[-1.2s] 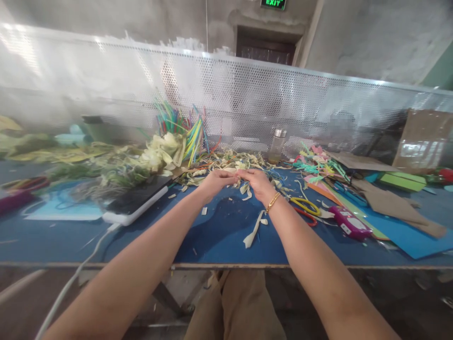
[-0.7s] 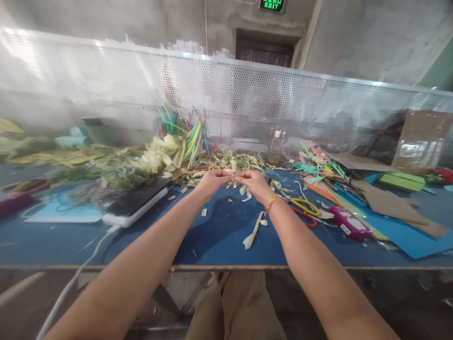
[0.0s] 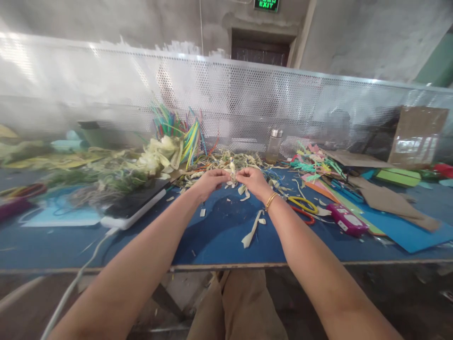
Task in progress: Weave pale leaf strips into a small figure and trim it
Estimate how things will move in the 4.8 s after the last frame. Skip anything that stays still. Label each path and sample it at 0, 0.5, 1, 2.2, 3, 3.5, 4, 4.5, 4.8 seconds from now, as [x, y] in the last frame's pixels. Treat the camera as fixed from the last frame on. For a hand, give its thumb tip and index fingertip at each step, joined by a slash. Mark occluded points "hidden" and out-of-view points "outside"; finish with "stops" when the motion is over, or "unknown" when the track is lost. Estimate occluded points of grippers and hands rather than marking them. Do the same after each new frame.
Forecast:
small woven pale leaf figure: [232, 172] [233, 173] [250, 167] [231, 173] [231, 175] [247, 169] [232, 176] stops
left hand: [233, 180]/[230, 180] [235, 179]/[230, 181] [243, 203]/[240, 203] [233, 175]/[227, 178] [239, 185]/[235, 190] [238, 205]/[235, 206] [234, 178]/[229, 177] [232, 175]/[229, 174] [232, 175]/[228, 176]
right hand: [236, 179]/[237, 180] [235, 181]/[236, 182] [245, 164]/[247, 170] [228, 181]/[232, 180] [234, 174]/[235, 175] [249, 164]/[252, 172] [235, 173]/[236, 175] [236, 175]/[237, 177] [230, 181]/[231, 182]

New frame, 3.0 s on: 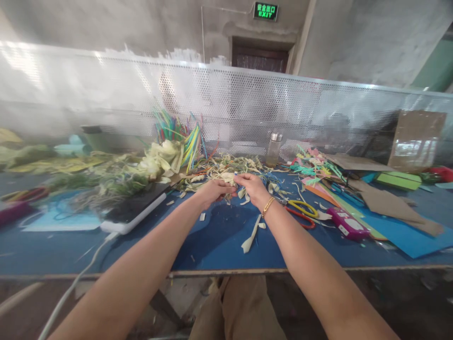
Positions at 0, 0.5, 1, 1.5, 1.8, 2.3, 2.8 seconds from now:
small woven pale leaf figure: [230, 178] [246, 173] [231, 180] stops
left hand: [238, 189]/[234, 193] [237, 209]/[234, 210] [233, 182]/[228, 181] [231, 178]/[229, 178] [231, 179]/[227, 179] [230, 177]/[227, 179] [231, 179]/[225, 183]
right hand: [233, 178]/[234, 179] [248, 168]/[251, 175] [234, 177]/[235, 179] [235, 178]/[236, 180] [230, 184]/[230, 185] stops

